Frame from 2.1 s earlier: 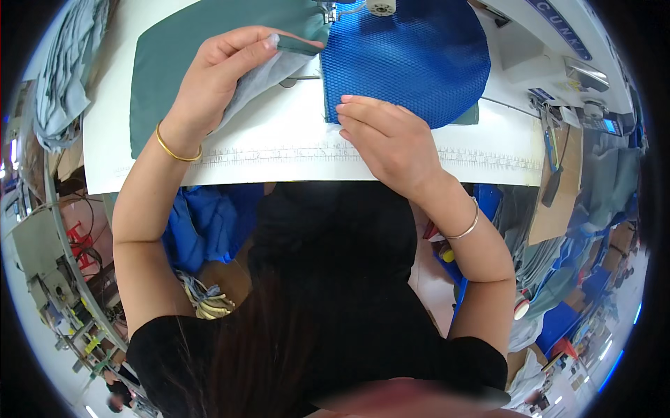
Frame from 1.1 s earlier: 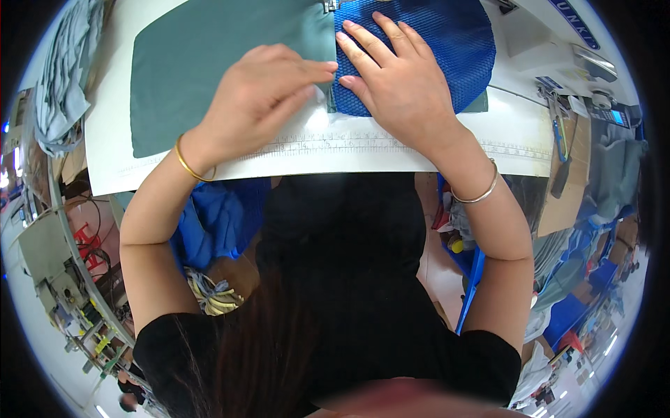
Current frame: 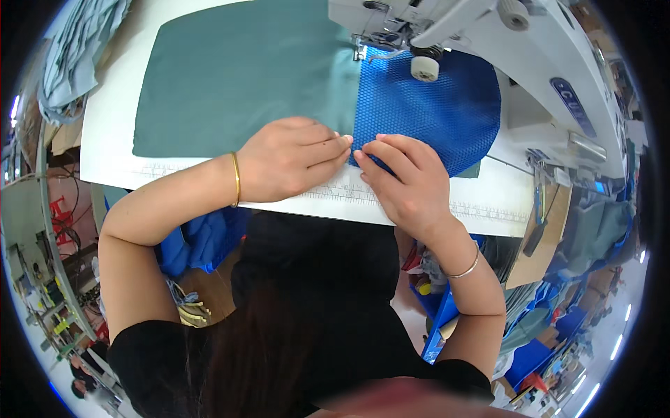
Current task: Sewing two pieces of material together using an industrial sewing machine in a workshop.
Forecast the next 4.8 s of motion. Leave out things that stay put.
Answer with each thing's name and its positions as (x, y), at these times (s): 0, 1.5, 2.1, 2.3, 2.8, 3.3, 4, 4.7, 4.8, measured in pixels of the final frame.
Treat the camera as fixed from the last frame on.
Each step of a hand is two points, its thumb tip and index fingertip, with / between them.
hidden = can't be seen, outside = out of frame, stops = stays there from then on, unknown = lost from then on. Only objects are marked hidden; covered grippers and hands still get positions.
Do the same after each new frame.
large green fabric panel: (246, 82) (245, 50) (241, 48) (241, 49) (249, 42) (247, 36) (237, 31) (220, 9) (205, 20)
rounded blue mesh piece: (427, 107) (439, 86) (444, 80) (443, 80) (446, 81) (452, 76) (447, 63) stops
left hand: (321, 168)/(342, 154) (342, 94)/(349, 86) (340, 85)/(349, 77) (339, 83)/(351, 77) (338, 101)/(342, 94) (344, 102)/(349, 86) (343, 97)/(344, 69) (283, 10)/(286, 3) (271, 14)/outside
right hand: (369, 174)/(360, 158) (383, 112)/(370, 98) (383, 111)/(369, 99) (382, 109)/(367, 97) (381, 114)/(364, 97) (385, 99)/(366, 83) (386, 117)/(378, 92) (481, 278)/(493, 271) (494, 280)/(501, 276)

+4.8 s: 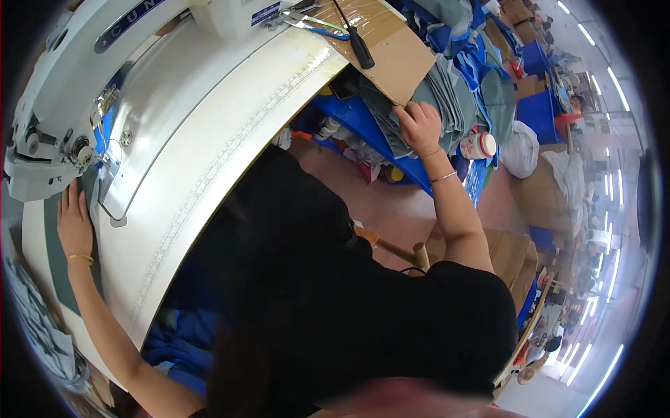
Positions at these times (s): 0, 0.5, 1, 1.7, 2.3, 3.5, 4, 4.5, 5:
large green fabric panel: (63, 240) (145, 311) (98, 258) (92, 265) stops
rounded blue mesh piece: (109, 110) (77, 318) (114, 378) (110, 365) stops
small green fabric piece: hidden (443, 77) (449, 39) (191, 170) (216, 181) (205, 187) (170, 252) stops
rounded blue mesh piece: hidden hidden hidden hidden hidden hidden (219, 298) (233, 178) (295, 118)
left hand: (78, 192)/(72, 176) (93, 278)/(82, 281) (75, 299)/(77, 314) (159, 274)/(138, 255) (197, 311)/(197, 314) (187, 412)/(187, 416) (251, 324)/(237, 331) (213, 329)/(190, 333) (236, 322)/(203, 333)
right hand: (400, 111)/(398, 102) (458, 77)/(465, 83) (471, 29)/(473, 29) (206, 151)/(186, 147) (199, 145)/(171, 165) (174, 202)/(157, 205) (187, 299)/(176, 295) (278, 112)/(235, 108) (268, 56)/(222, 74)

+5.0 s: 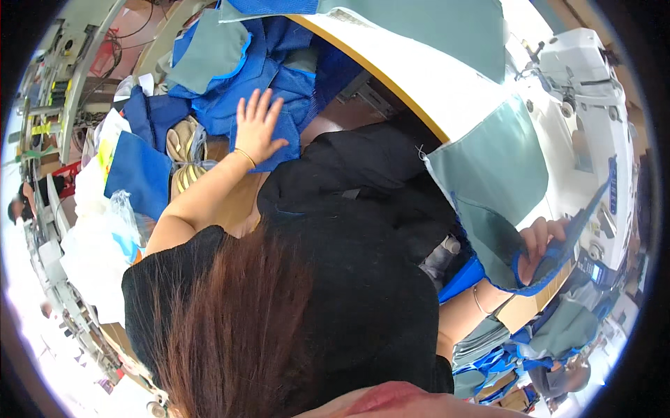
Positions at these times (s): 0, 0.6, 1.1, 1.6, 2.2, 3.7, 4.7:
rounded blue mesh piece: (529, 256) (531, 244) (522, 243) (498, 184) (497, 231) (496, 169) (486, 169)
blue mesh piece with green backing: (209, 52) (209, 52) (217, 77) (225, 80) stops
left hand: (283, 140)/(278, 99) (242, 130)/(236, 120) (180, 61)/(179, 55) (242, 39)/(239, 29) (455, 208)/(464, 201) (437, 173)/(436, 162) (424, 188)/(418, 189)
right hand: (565, 246)/(565, 218) (566, 237)/(566, 213) (550, 245)/(556, 224) (530, 237)/(533, 211) (526, 309)/(533, 259) (507, 113)/(517, 110) (506, 109)/(512, 108)

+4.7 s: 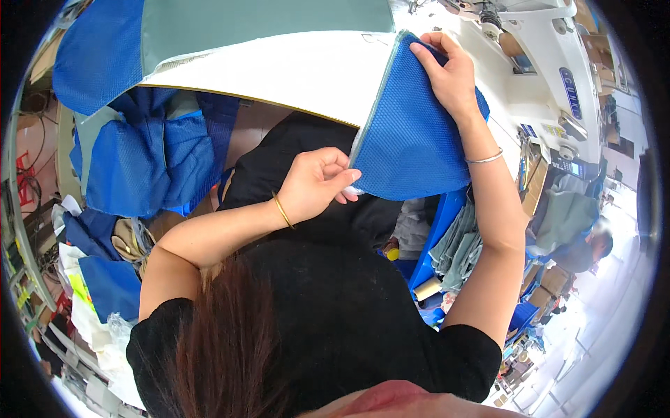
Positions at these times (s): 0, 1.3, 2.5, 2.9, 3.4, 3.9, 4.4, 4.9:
small green fabric piece: (414, 125) (426, 122) (435, 110) (430, 112) (430, 114) (442, 114) (443, 113) (436, 118)
rounded blue mesh piece: (414, 123) (421, 123) (425, 113) (420, 113) (421, 114) (430, 114) stops
left hand: (356, 174)/(351, 177) (363, 181)/(357, 190) (366, 159)/(360, 168) (364, 156)/(359, 164) (363, 154)/(355, 164) (367, 163)/(361, 172) (371, 151)/(353, 151) (394, 68)/(402, 37)
right hand: (411, 47)/(418, 41) (411, 40)/(419, 42) (406, 23)/(419, 30) (401, 21)/(422, 26) (402, 21)/(432, 27) (426, 33)/(438, 35) (423, 38)/(424, 37) (421, 36)/(427, 34)

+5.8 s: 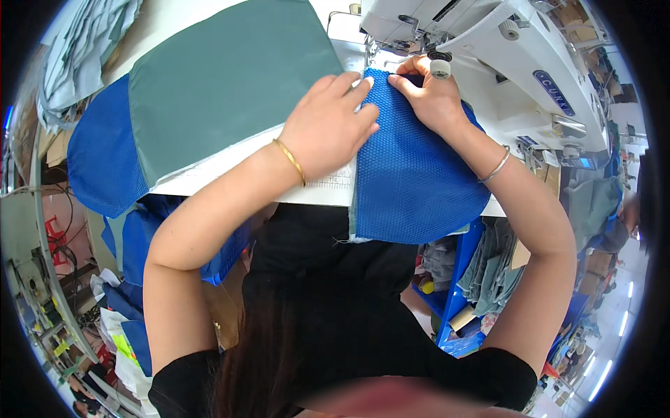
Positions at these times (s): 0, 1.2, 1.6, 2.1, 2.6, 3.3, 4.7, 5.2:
large green fabric panel: (225, 82) (225, 82) (225, 82) (225, 82) (225, 82) (226, 79) (238, 134) (215, 131)
rounded blue mesh piece: (105, 152) (105, 152) (105, 152) (105, 152) (105, 152) (104, 151) (87, 166) (80, 165)
small green fabric piece: (417, 167) (419, 165) (418, 165) (421, 161) (423, 163) (434, 161) stops
rounded blue mesh piece: (417, 162) (419, 161) (419, 161) (422, 157) (423, 158) (434, 150) stops
left hand: (369, 130)/(368, 101) (368, 222)/(374, 224) (365, 221)/(374, 227) (366, 211)/(376, 222) (368, 211)/(361, 238) (281, 118)/(285, 102) outside outside
right hand: (390, 79)/(397, 74) (398, 82)/(375, 73) (395, 81)/(372, 71) (395, 74)/(375, 69) (392, 80)/(382, 62) (355, 166)/(361, 132) (308, 66)/(349, 11) (266, 48)/(295, 8)

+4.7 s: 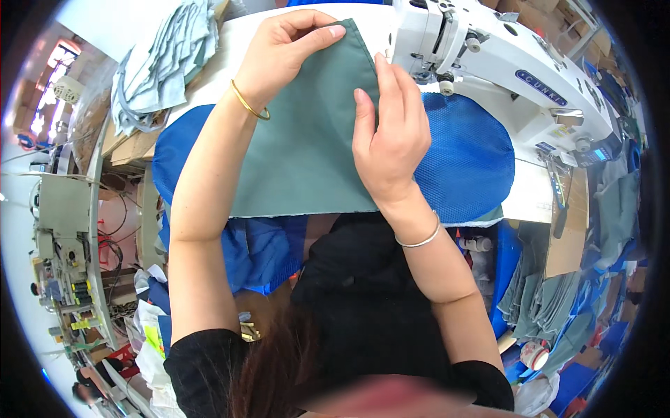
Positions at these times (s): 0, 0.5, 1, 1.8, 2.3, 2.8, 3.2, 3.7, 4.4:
large green fabric panel: (309, 141) (294, 135) (287, 140) (289, 139) (298, 138) (301, 139) (300, 138) (301, 148) (330, 170)
rounded blue mesh piece: (178, 152) (170, 150) (162, 150) (168, 152) (192, 156) (216, 154) (214, 148) (176, 151) (212, 146)
left hand: (335, 35)/(343, 36) (316, 29)/(329, 26) (318, 43)/(333, 38) (309, 39)/(313, 38) (250, 14)/(260, 13) (216, 4)/outside (208, 5)/(218, 2) (317, 25)/(315, 25) (399, 96)/(394, 94)
right hand: (358, 93)/(378, 55) (331, 79)/(346, 55) (336, 81)/(325, 66) (338, 92)/(337, 75) (351, 150)/(380, 120) (368, 170)/(387, 141) (372, 168)/(385, 142) (378, 197)/(373, 195) (396, 215)/(389, 220)

